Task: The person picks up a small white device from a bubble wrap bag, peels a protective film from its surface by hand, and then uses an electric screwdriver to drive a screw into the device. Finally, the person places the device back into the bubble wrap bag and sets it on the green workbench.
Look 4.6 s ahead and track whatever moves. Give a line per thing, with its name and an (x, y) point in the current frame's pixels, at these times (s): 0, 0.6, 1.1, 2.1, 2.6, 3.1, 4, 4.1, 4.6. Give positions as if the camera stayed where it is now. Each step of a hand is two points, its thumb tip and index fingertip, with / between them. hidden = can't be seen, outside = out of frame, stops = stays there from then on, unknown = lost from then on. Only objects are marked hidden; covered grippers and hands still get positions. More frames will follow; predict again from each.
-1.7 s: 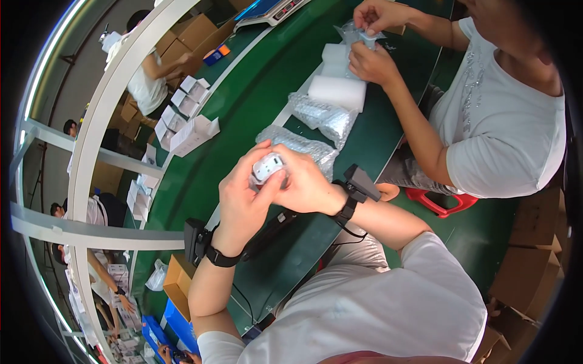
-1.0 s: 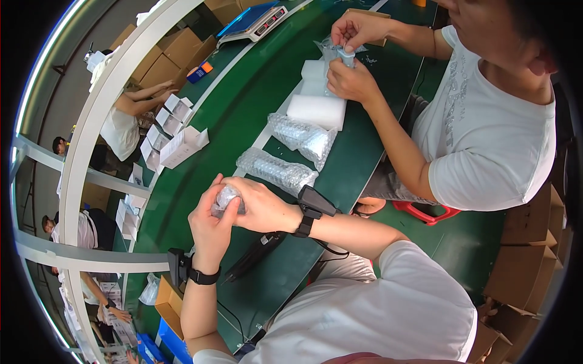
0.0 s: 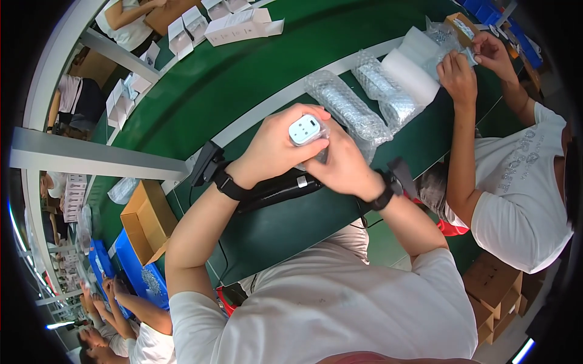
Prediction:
white device in bubble wrap bag: (308, 135) (298, 133) (298, 123) (270, 115) (275, 129) (260, 130) (274, 142) stops
white device in bubble wrap bag: (124, 189) (124, 189) (124, 189) (124, 189) (124, 189) (124, 189) (124, 189) (124, 189) (183, 122)
left hand: (326, 147)/(323, 117) (305, 154)/(298, 112) (290, 119)/(288, 104) unknown
right hand: (303, 156)/(306, 123) (299, 151)/(305, 119) (299, 132)/(302, 106) (283, 130)/(294, 114) (286, 141)/(298, 124) (275, 141)/(283, 120) (268, 226)/(261, 217) (268, 226)/(262, 217) (262, 231)/(256, 222)

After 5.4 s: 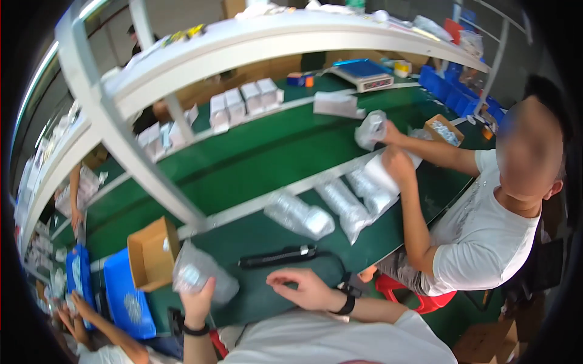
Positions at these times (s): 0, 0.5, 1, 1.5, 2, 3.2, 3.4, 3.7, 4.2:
white device in bubble wrap bag: (299, 215) (299, 215) (299, 215) (299, 215) (299, 215) (299, 215) (299, 215) (308, 193) (299, 179)
white device in bubble wrap bag: (202, 273) (217, 279) (223, 282) (220, 282) (222, 286) (238, 217) (230, 218) (253, 209) (252, 216)
left hand: (210, 277)/(194, 260) (247, 287)/(232, 264) (251, 289)/(235, 268) (241, 302)/(222, 267) (246, 295)/(226, 262) (275, 223)/(274, 206) (261, 217)/(260, 203) (267, 189)/(272, 187) (273, 187)/(277, 180)
right hand: (274, 286)/(266, 275) (232, 293)/(223, 261) (238, 298)/(231, 269) (232, 292)/(225, 268) (237, 292)/(228, 270) (267, 230)/(269, 203) (275, 219)/(277, 188) (313, 209)/(312, 182) (308, 190)/(306, 169)

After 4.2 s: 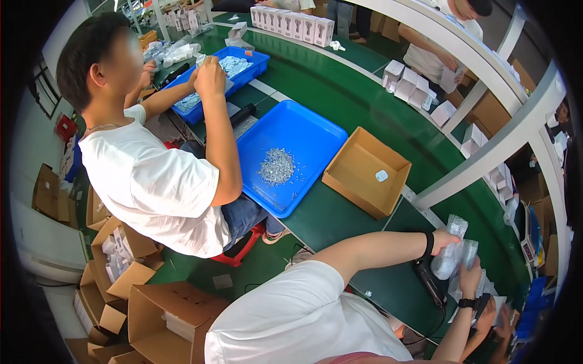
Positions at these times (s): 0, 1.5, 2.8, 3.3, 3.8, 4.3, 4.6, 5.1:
white device in bubble wrap bag: (468, 255) (337, 170) (340, 172) (342, 178) (340, 177) (315, 178) (350, 194) (353, 203)
white device in bubble wrap bag: (449, 248) (327, 193) (318, 189) (317, 192) (320, 191) (296, 199) (328, 207) (335, 217)
left hand: (460, 241)/(462, 239) (335, 204)/(323, 185) (326, 199)/(318, 179) (327, 199)/(317, 181) (330, 202)/(318, 185) (313, 204)/(303, 183) (342, 215)/(339, 191) (352, 224)/(347, 206)
right hand: (461, 266)/(474, 254) (347, 178)/(346, 160) (338, 184)/(346, 162) (337, 186)/(348, 168) (335, 189)/(346, 176) (314, 224)/(337, 177) (341, 247)/(371, 195) (339, 241)/(381, 204)

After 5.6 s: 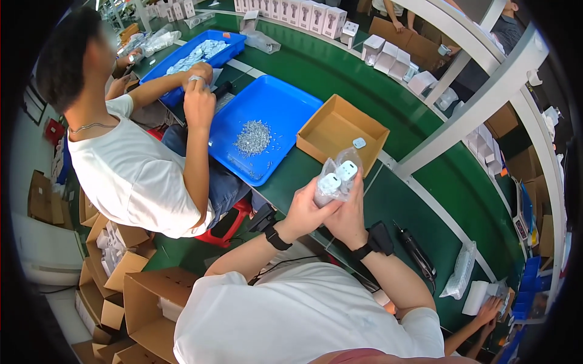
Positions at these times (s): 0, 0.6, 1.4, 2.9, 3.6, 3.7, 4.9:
white device in bubble wrap bag: (347, 169) (338, 170) (342, 76) (264, 89) (302, 97) stops
white device in bubble wrap bag: (329, 187) (320, 187) (327, 86) (254, 90) (296, 86) stops
white device in bubble wrap bag: hidden hidden hidden (366, 84) (366, 84) (366, 84) (395, 83)
left hand: (337, 202)/(332, 178) (327, 212)/(325, 184) (321, 185)/(321, 162) (320, 190)/(315, 165) (374, 166)/(382, 152) (387, 157)/(395, 145) (389, 70)/(388, 83)
right hand: (315, 206)/(357, 169) (309, 205)/(348, 163) (316, 85)/(335, 51) (257, 104)/(271, 70) (369, 252)/(376, 233) (370, 257)/(377, 240) (385, 266)/(387, 260)

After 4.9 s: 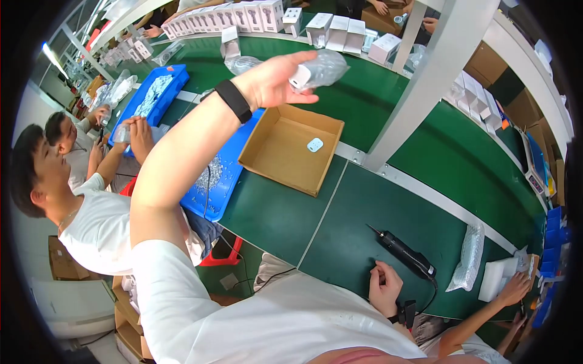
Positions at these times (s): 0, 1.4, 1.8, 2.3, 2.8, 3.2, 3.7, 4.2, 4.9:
white device in bubble wrap bag: (319, 70) (352, 244) (349, 248) (345, 247) (348, 253) (348, 253) (351, 260) (353, 257) (358, 257)
small protective film cover: hidden (356, 234) (353, 238) (350, 240) (357, 246) (356, 247) (360, 253) stops
left hand: (316, 54)/(324, 68) (352, 254)/(363, 228) (345, 253)/(355, 226) (342, 255)/(352, 225) (349, 261)/(361, 232) (349, 259)/(359, 231) (354, 265)/(365, 239) (354, 262)/(365, 234) (357, 262)/(369, 234)
right hand: (375, 269)/(376, 263) (327, 244)/(345, 220) (339, 262)/(365, 231) (354, 258)/(363, 237) (357, 262)/(366, 242) (364, 254)/(368, 241) (371, 257)/(373, 250) (373, 252)/(374, 249) (377, 257)/(378, 249)

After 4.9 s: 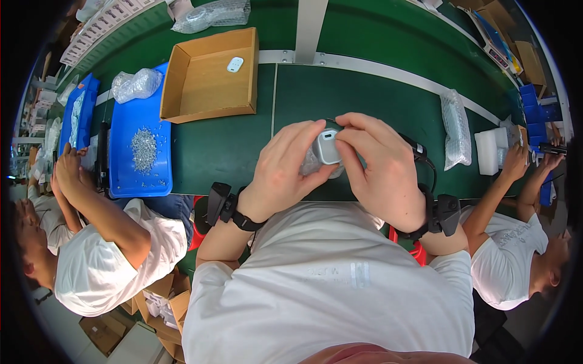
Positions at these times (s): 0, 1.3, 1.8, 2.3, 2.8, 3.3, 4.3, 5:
white device in bubble wrap bag: (323, 154) (322, 155) (325, 155) (316, 154) (334, 154) (332, 152) hidden (323, 168)
small protective film cover: (329, 147) (327, 147) (330, 148) (322, 147) (343, 148) (339, 147) (358, 152) (458, 146)
left hand: (329, 163)/(324, 123) (332, 158)/(317, 122) (334, 161)/(320, 123) (333, 155)/(311, 122) (342, 158)/(338, 127) (341, 157)/(334, 127) unknown
right hand: (347, 146)/(343, 135) (343, 155)/(336, 139) (345, 143)/(345, 143) (340, 155)/(331, 135) (358, 146)/(360, 144) (362, 150)/(359, 132) (371, 149)/(379, 150) (459, 133)/(457, 138)

